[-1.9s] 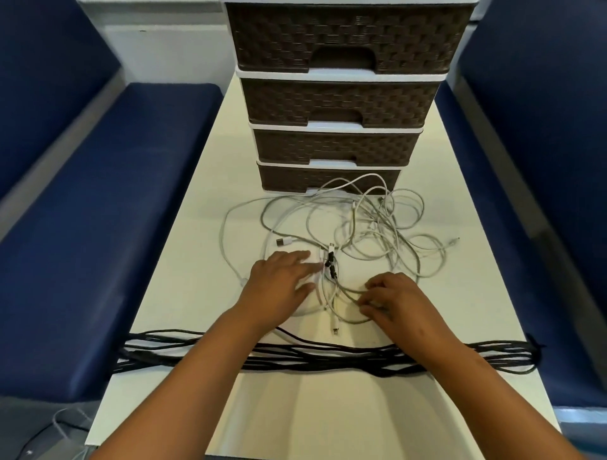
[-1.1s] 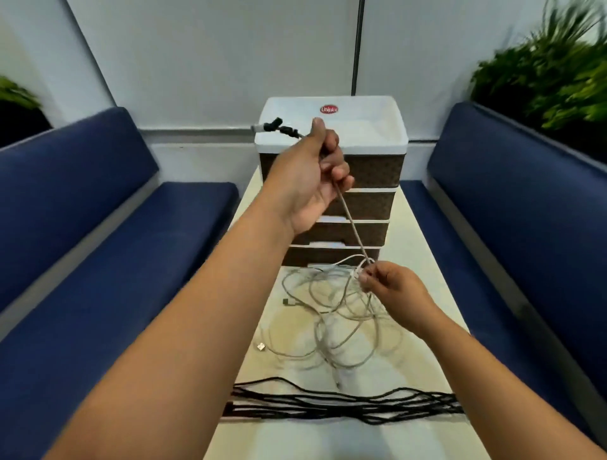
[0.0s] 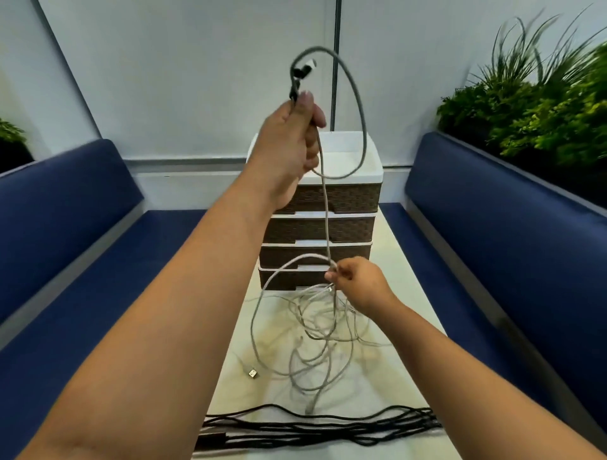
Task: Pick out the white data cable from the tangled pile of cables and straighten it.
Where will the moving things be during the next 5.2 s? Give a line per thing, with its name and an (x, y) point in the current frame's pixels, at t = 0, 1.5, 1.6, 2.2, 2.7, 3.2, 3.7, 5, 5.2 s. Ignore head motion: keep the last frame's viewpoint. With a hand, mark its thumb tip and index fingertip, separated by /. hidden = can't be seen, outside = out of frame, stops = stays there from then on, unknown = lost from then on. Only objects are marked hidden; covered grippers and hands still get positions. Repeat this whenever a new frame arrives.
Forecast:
off-white cable with black-taped plug: (325, 199) (340, 186) (334, 188) (336, 203) (336, 217) (351, 224) (353, 243) (351, 260) (352, 262)
tangle of thin white cables: (321, 322) (316, 306) (312, 305) (320, 314) (321, 312) (336, 311) (354, 311) (340, 329) (339, 330)
left hand: (308, 95)/(320, 124) (288, 204)/(286, 201) (306, 241)/(297, 229) (281, 250)/(274, 259) (302, 266)/(285, 241) (307, 274)/(301, 260) (343, 282)/(352, 281) (346, 276)/(354, 287) (345, 277)/(354, 284)
right hand: (326, 271)/(327, 277) (321, 205)/(317, 226) (320, 204)/(314, 225) (347, 208)/(356, 232) (357, 219)/(351, 241) (350, 225)/(344, 242) (362, 230)/(355, 243) (351, 282)/(343, 282) (354, 285)/(348, 283)

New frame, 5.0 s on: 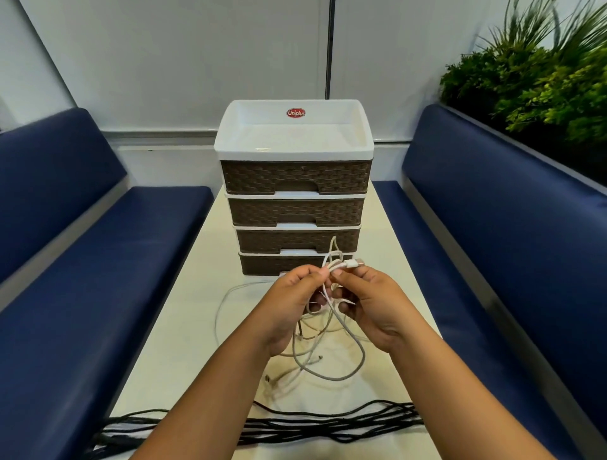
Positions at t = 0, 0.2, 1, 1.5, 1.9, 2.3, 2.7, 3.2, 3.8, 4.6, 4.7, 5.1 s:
off-white cable with black-taped plug: (332, 248) (333, 251) (364, 240) (366, 244) (372, 263) (323, 185) (332, 163) (394, 226) outside outside outside outside
white data cable: hidden hidden (292, 349) (315, 370) (322, 371) (306, 371) stops
tangle of thin white cables: (321, 322) (319, 324) (310, 309) (323, 309) (311, 314) (315, 318) stops
left hand: (325, 267)/(334, 280) (325, 268)/(334, 276) (240, 280)/(248, 293) (327, 300)/(330, 289) (296, 228)/(306, 245) (334, 133)/(361, 144) (290, 128)/(300, 112) (291, 237)/(311, 255) (356, 397)/(302, 371) (279, 430)/(326, 447) (261, 425)/(309, 435) (224, 397)/(237, 411)
right hand: (332, 273)/(324, 272) (335, 277)/(328, 275) (455, 200)/(445, 219) (463, 177)/(453, 199) (412, 225)/(405, 244) (293, 264)/(296, 259) (331, 197)/(317, 215) (421, 198)/(394, 207) (312, 414)/(302, 431) outside outside outside

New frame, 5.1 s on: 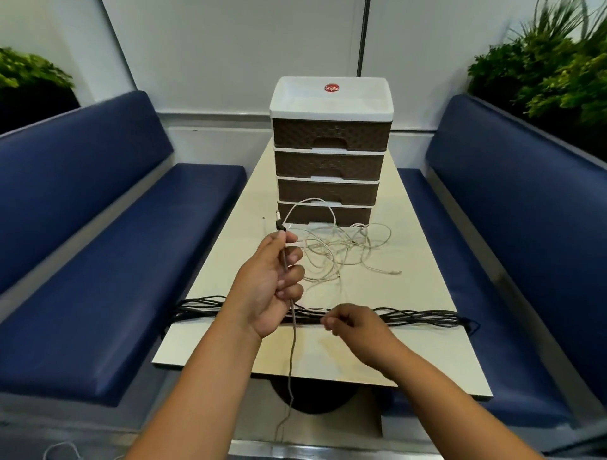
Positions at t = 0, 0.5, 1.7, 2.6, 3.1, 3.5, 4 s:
off-white cable with black-taped plug: (292, 356) (267, 306) (279, 269) (278, 260) (271, 253) (268, 249) (265, 252)
white data cable: (327, 256) (327, 256) (308, 241) (316, 207) (306, 183) (299, 185) (310, 169)
tangle of thin white cables: (346, 247) (346, 247) (346, 247) (320, 242) (320, 240) (318, 241) (313, 235)
left hand: (286, 236)/(294, 241) (269, 218)/(267, 224) (275, 162)/(285, 168) (312, 144)/(318, 165) (279, 125)/(288, 144) (274, 114)/(284, 131) (265, 111)/(275, 128)
right hand: (328, 319)/(321, 324) (317, 304)/(317, 301) (295, 265)/(300, 266) (316, 194)/(317, 177) (334, 217)/(334, 219) (330, 215)/(335, 212) (312, 175)/(308, 178)

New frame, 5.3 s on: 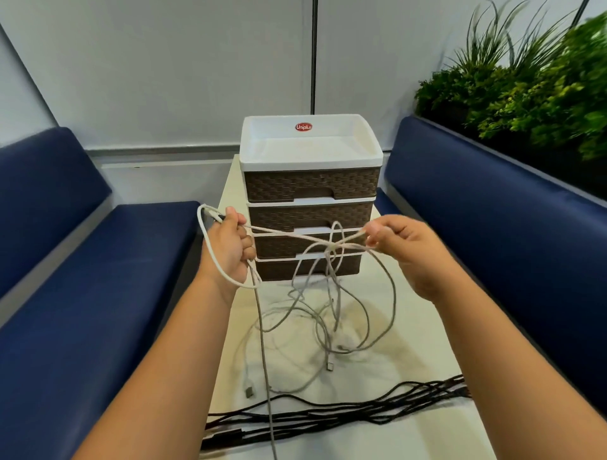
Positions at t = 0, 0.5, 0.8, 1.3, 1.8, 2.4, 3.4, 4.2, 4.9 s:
off-white cable with black-taped plug: (266, 375) (252, 371) (248, 373) (243, 379) (259, 382) (274, 393) (252, 388) (263, 371) (272, 373)
white data cable: (299, 236) (299, 246) (306, 227) (310, 234) (323, 270) (348, 244) (337, 219) (322, 213) (304, 265)
tangle of thin white cables: (322, 318) (317, 312) (316, 307) (315, 310) (316, 323) (316, 318) (308, 321) (320, 338) (318, 346)
left hand: (229, 208)/(244, 220) (208, 211)/(224, 221) (204, 221)/(221, 230) (199, 230)/(216, 238) (271, 226)/(260, 218) (338, 247)/(339, 246) (308, 236)/(289, 243) (263, 179)/(258, 193) (300, 194)/(318, 210)
right hand: (370, 224)/(361, 234) (356, 273)/(366, 278) (422, 211)/(403, 219) (424, 213)/(422, 225) (370, 219)/(359, 238) (384, 197)/(395, 221) (372, 189)/(358, 202) (367, 241)/(370, 267) (339, 258)/(340, 254)

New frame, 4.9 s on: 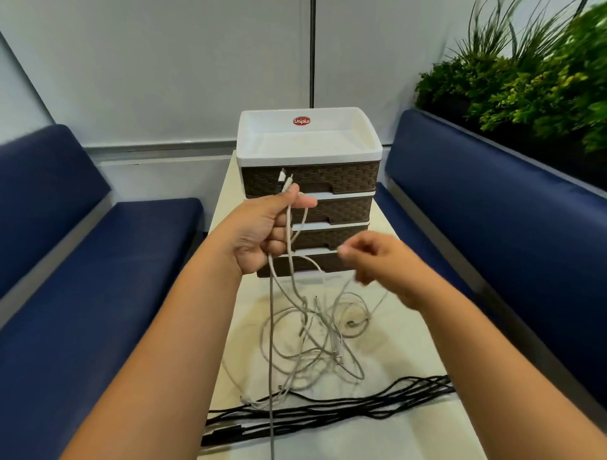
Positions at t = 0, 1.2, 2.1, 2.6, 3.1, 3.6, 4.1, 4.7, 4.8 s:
off-white cable with black-taped plug: (270, 370) (270, 377) (255, 382) (285, 383) (310, 403) outside outside outside outside
white data cable: (302, 261) (318, 310) (300, 292) (314, 157) (319, 266) (354, 393) outside outside outside
left hand: (297, 189)/(316, 205) (201, 97)/(231, 132) (203, 124)/(223, 156) (333, 196)/(338, 221) (295, 81)/(318, 143) (401, 257)/(388, 261) (357, 376)/(358, 374) (467, 416)/outside (463, 415)/outside
right hand: (338, 253)/(339, 250) (292, 356)/(288, 331) (320, 292)/(318, 292) (327, 109)/(312, 118) (325, 306)/(325, 306) (414, 435)/(411, 427) outside outside outside

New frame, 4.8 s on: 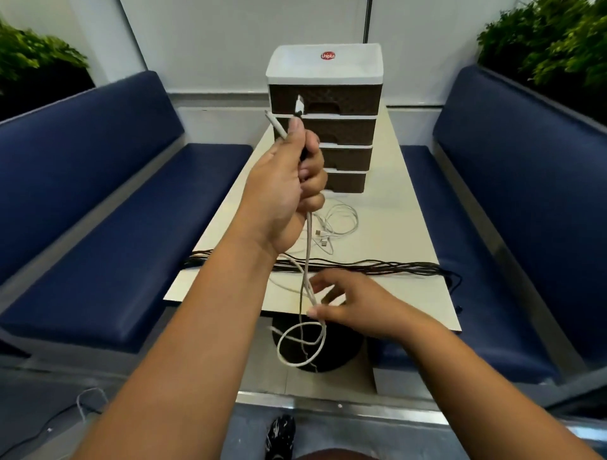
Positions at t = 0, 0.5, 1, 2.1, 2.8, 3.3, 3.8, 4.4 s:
off-white cable with black-taped plug: (302, 299) (288, 293) (275, 273) (308, 281) (293, 250) (272, 219) (261, 204) (275, 217)
white data cable: (320, 324) (332, 324) (342, 326) (345, 274) (299, 254) (278, 222) (267, 206) (267, 217)
tangle of thin white cables: (327, 228) (327, 228) (327, 228) (327, 228) (327, 228) (327, 228) (307, 211) (321, 188)
left hand: (296, 121)/(317, 150) (241, 114)/(264, 139) (217, 84)/(247, 109) (263, 79)/(293, 100) (238, 78)/(260, 99) (248, 95)/(263, 107) (248, 99)/(258, 107) (295, 131)/(312, 156)
right hand: (306, 310)/(306, 291) (361, 331)/(355, 328) (395, 399)/(389, 395) (369, 355)/(372, 361) (295, 301)/(301, 319) (319, 249)/(319, 237) (332, 157)/(327, 170) (355, 102)/(357, 87)

